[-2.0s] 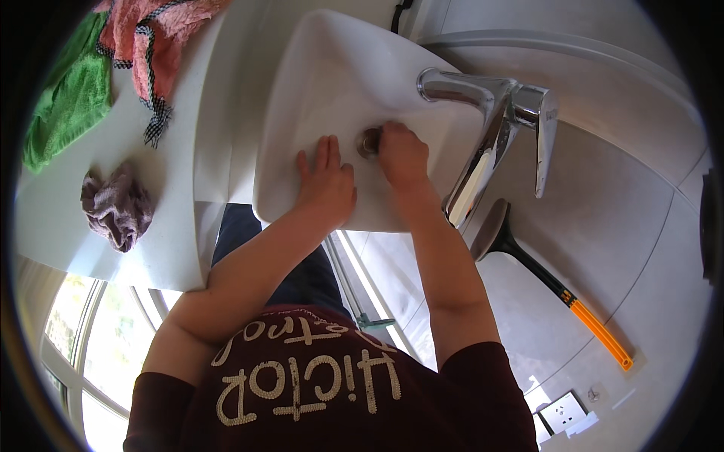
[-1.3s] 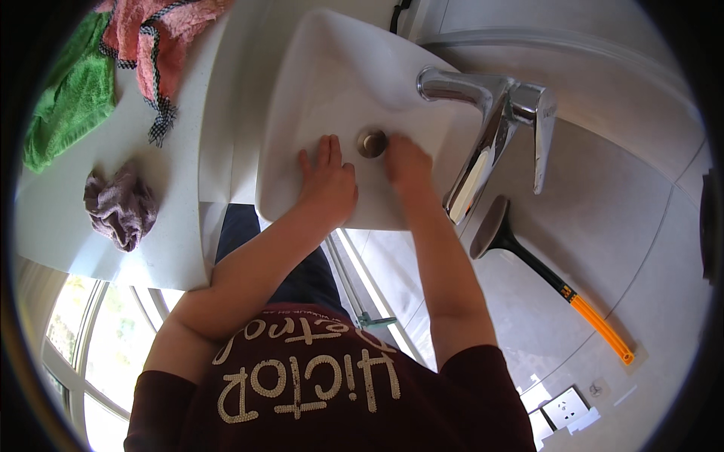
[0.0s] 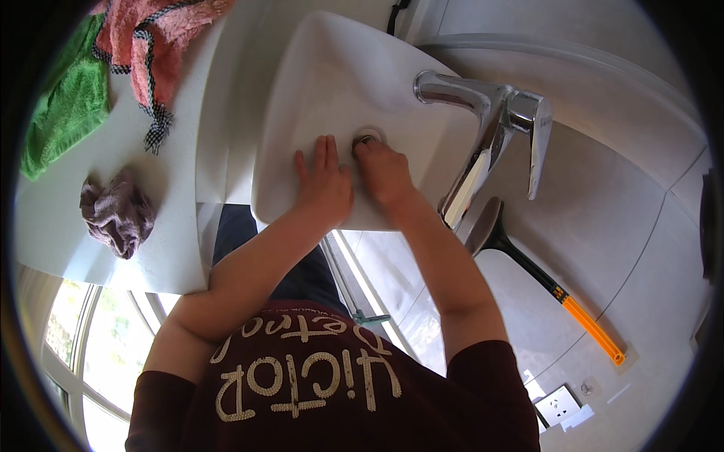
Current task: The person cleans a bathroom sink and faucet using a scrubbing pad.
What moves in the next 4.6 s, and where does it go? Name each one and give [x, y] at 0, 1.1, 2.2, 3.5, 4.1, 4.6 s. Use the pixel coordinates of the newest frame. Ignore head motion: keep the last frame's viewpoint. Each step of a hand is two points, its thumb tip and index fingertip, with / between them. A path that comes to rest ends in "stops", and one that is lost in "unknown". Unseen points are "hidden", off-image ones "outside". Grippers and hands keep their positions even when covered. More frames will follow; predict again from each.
steel wool scrubbing pad: [362, 142] [371, 169] [329, 57] [357, 155] [446, 76] [438, 72]
left hand: [347, 191]/[336, 172] [333, 181]/[328, 159] [324, 194]/[320, 172] [332, 195]/[330, 174] [334, 196]/[333, 176] [332, 197]/[333, 180]
right hand: [369, 162]/[365, 157] [376, 170]/[375, 167] [322, 77]/[324, 69] [360, 140]/[364, 132] [444, 81]/[437, 67] [441, 75]/[431, 63]

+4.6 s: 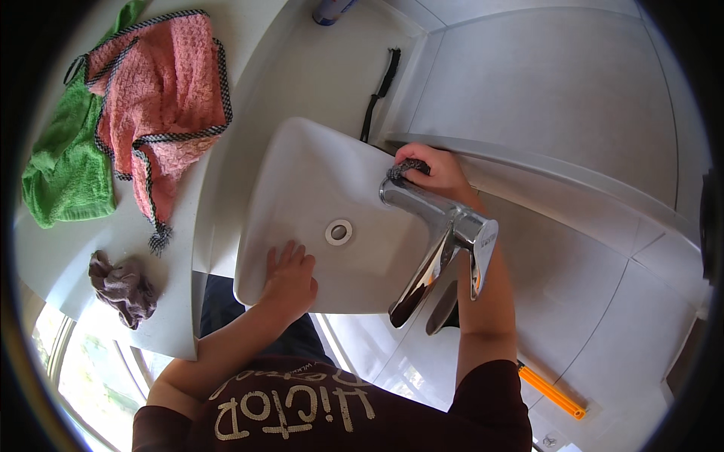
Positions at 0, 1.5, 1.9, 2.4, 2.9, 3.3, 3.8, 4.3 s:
steel wool scrubbing pad: [407, 168] hidden [395, 174] [404, 176] [402, 210] [401, 232] [345, 225] hidden
right hand: [409, 172]/[401, 160] [418, 198]/[413, 180] [407, 177]/[400, 169] [411, 182]/[407, 175] [411, 179]/[406, 174] [402, 219]/[403, 209] [345, 240]/[344, 216] [389, 242]/[401, 224]

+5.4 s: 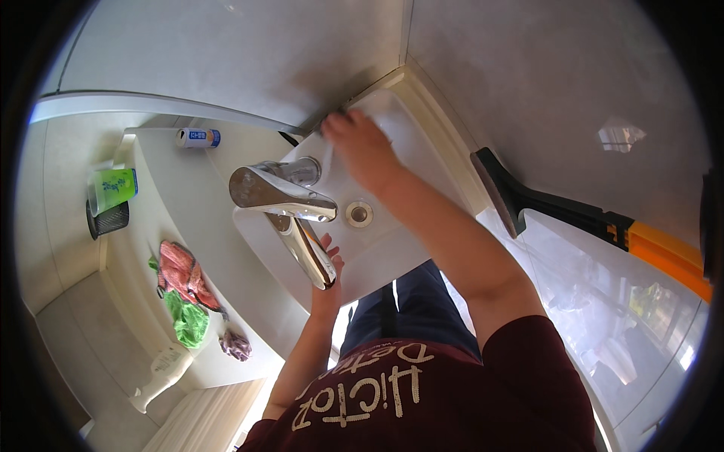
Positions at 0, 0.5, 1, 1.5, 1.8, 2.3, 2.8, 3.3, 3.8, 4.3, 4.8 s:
steel wool scrubbing pad: [330, 122] [323, 147] [362, 108] [317, 139] [320, 138] [329, 150] [366, 154] [324, 152] stops
left hand: [336, 258]/[325, 237] [339, 262]/[328, 241] [341, 261]/[328, 239] [338, 260]/[325, 237] [335, 261]/[321, 240] [295, 216]/[278, 199] [281, 204]/[291, 196] [286, 204]/[286, 190] [289, 209]/[285, 193] [277, 211]/[284, 198] [281, 211]/[288, 198]
right hand: [345, 150]/[328, 135] [338, 170]/[317, 147] [360, 146]/[341, 116] [337, 160]/[318, 139] [335, 160]/[320, 138] [354, 181]/[325, 154] [378, 184]/[357, 156] [343, 180]/[327, 160] [335, 168]/[323, 164] [322, 158]/[315, 156] [333, 159]/[330, 144]

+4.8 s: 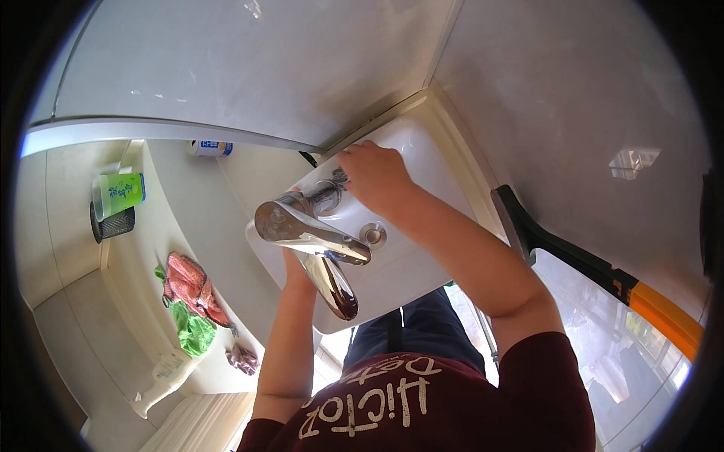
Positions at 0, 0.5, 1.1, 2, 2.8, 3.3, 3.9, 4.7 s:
steel wool scrubbing pad: [340, 176] [324, 171] [329, 170] [328, 171] [344, 189] [318, 173] [342, 176] [343, 231]
left hand: [295, 227]/[302, 214] [293, 224]/[306, 214] [294, 223]/[303, 211] [300, 225]/[303, 216] [284, 230]/[295, 216] [281, 231]/[290, 218] [311, 227]/[296, 206] [302, 223]/[295, 205]
right hand: [353, 181]/[351, 166] [345, 175]/[346, 171] [347, 176]/[345, 171] [342, 182]/[346, 172] [349, 196]/[354, 188] [332, 167]/[330, 164] [346, 195]/[353, 183] [346, 231]/[352, 225]

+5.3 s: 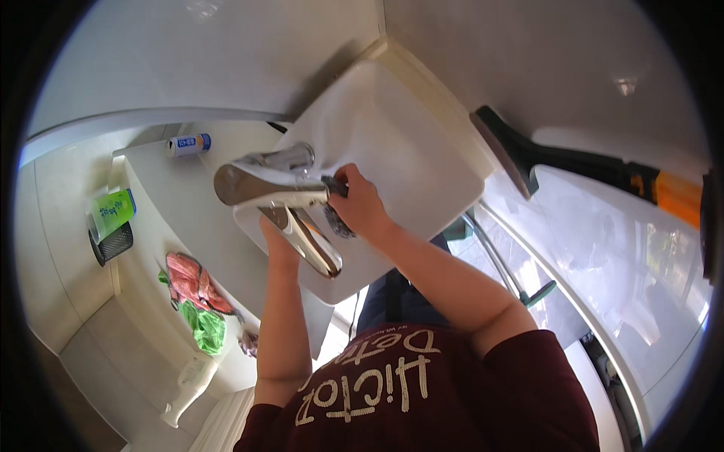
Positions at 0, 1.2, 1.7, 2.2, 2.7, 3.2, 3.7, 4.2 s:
steel wool scrubbing pad: [338, 212] hidden hidden hidden hidden hidden [279, 167] hidden
left hand: [293, 205]/[285, 187] [292, 162]/[292, 155] [293, 146]/[285, 132] [303, 142]/[294, 136] [305, 139]/[297, 134] [306, 138]/[299, 131] [282, 170]/[277, 171] [304, 166]/[302, 162]
right hand: [331, 196]/[337, 179] [338, 93]/[327, 82] [334, 92]/[328, 85] [343, 87]/[337, 81] [337, 92]/[333, 86] [336, 90]/[333, 86] [340, 90]/[333, 85] [334, 89]/[330, 87]

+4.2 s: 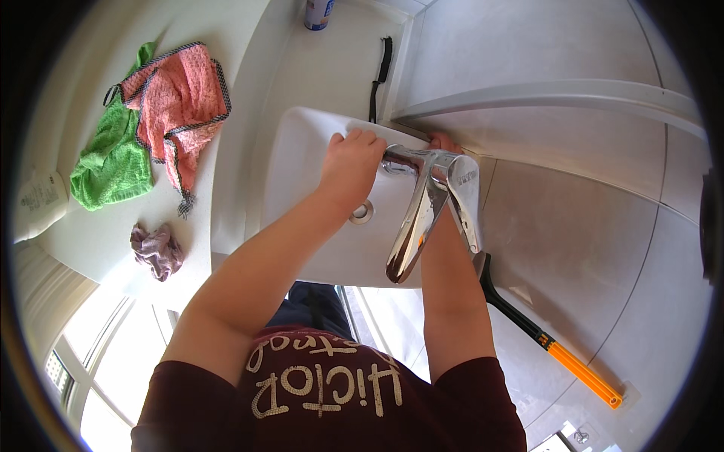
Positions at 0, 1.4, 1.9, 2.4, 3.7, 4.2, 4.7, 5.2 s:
steel wool scrubbing pad: hidden [356, 236] [357, 232] [319, 206] [310, 181] [311, 147] [337, 195] [337, 216]
left hand: [372, 155]/[377, 153] [350, 219]/[358, 219] [350, 224]/[366, 227] [321, 238]/[322, 220] [321, 239]/[320, 213] [302, 224]/[297, 199] [330, 191]/[330, 183] [340, 204]/[345, 197]
right hand: [433, 141]/[430, 134] [514, 220]/[487, 219] [354, 232]/[367, 215] [329, 219]/[330, 200] [307, 188]/[317, 172] [308, 159]/[315, 146] [373, 220]/[362, 203] [388, 218]/[392, 203]

